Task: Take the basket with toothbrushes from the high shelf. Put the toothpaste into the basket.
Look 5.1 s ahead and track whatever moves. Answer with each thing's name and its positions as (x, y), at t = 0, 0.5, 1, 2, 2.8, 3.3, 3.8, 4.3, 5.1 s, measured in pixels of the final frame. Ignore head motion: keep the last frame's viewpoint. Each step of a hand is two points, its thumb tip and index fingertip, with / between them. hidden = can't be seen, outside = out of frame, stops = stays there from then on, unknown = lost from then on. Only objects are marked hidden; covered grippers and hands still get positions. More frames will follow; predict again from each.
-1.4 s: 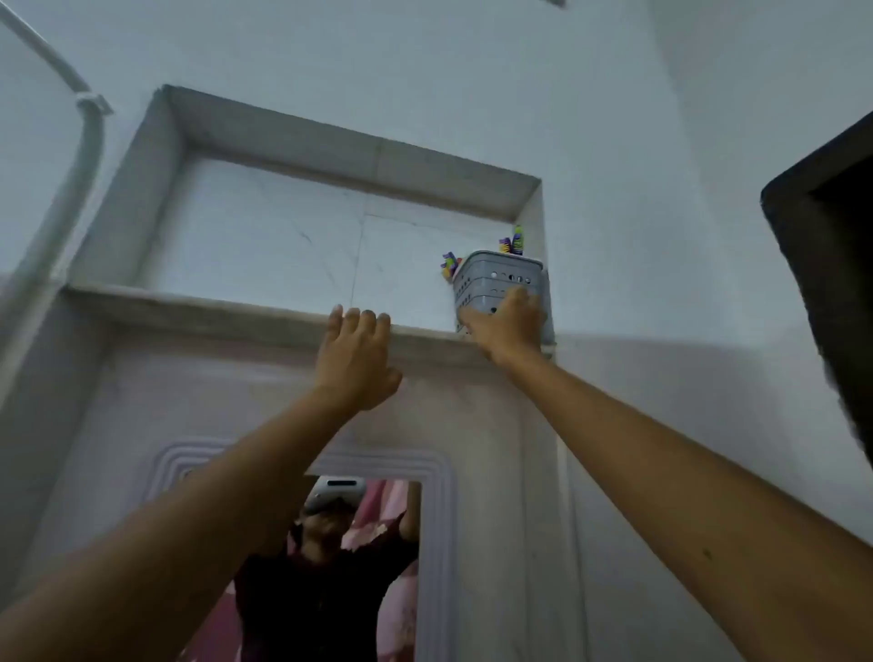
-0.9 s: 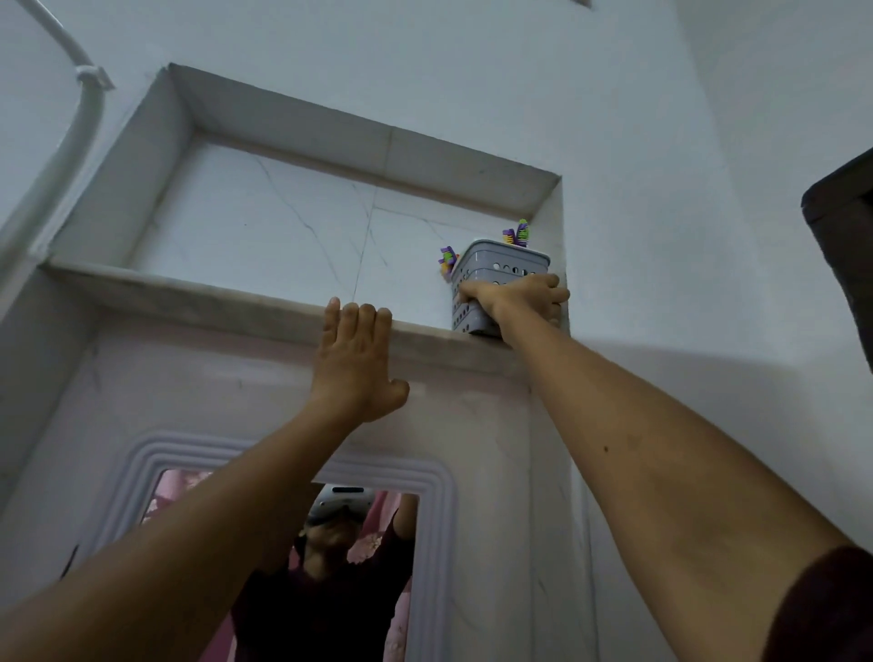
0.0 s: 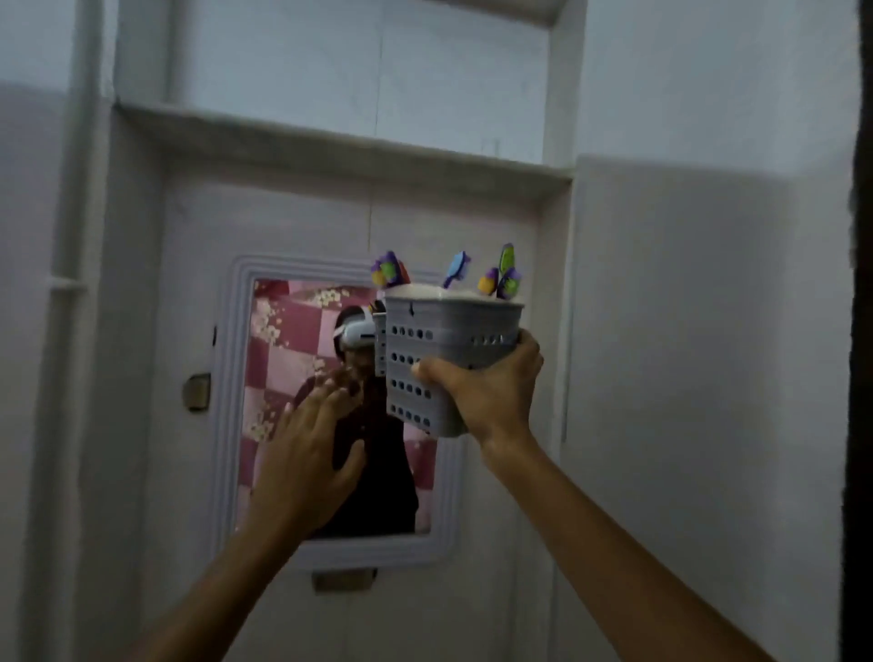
gray perforated toothbrush basket: (449, 359) outside outside outside outside outside outside outside outside
left hand: (365, 439)/(351, 389) outside outside outside outside outside outside/(270, 642) outside outside
right hand: (413, 365)/(491, 328) outside/(475, 637) outside outside outside outside outside outside outside

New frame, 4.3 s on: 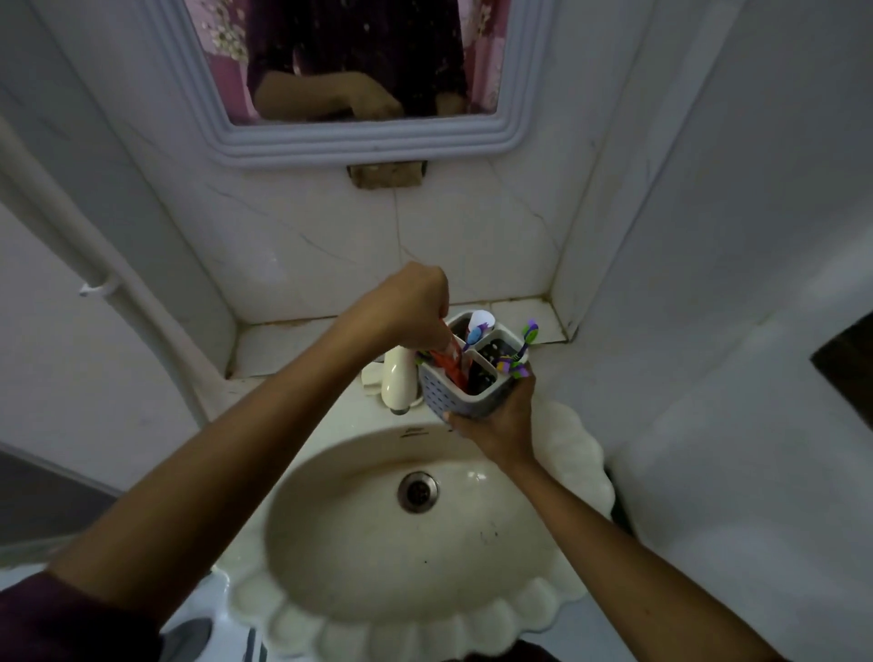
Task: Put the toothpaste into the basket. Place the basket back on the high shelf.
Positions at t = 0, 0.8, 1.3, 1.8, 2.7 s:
gray perforated toothbrush basket: (468, 369) (477, 360) (511, 260) hidden hidden
red and purple toothpaste tube with white cap: (479, 326) (490, 312) (551, 168) hidden hidden
red Closeup toothpaste tube: (449, 360) (481, 358) (526, 214) hidden hidden
left hand: (450, 340)/(444, 315) (348, 317)/(324, 291) (347, 258)/(319, 219) unknown
right hand: (452, 418)/(507, 363) (453, 402)/(512, 354) (473, 300)/(567, 234) unknown

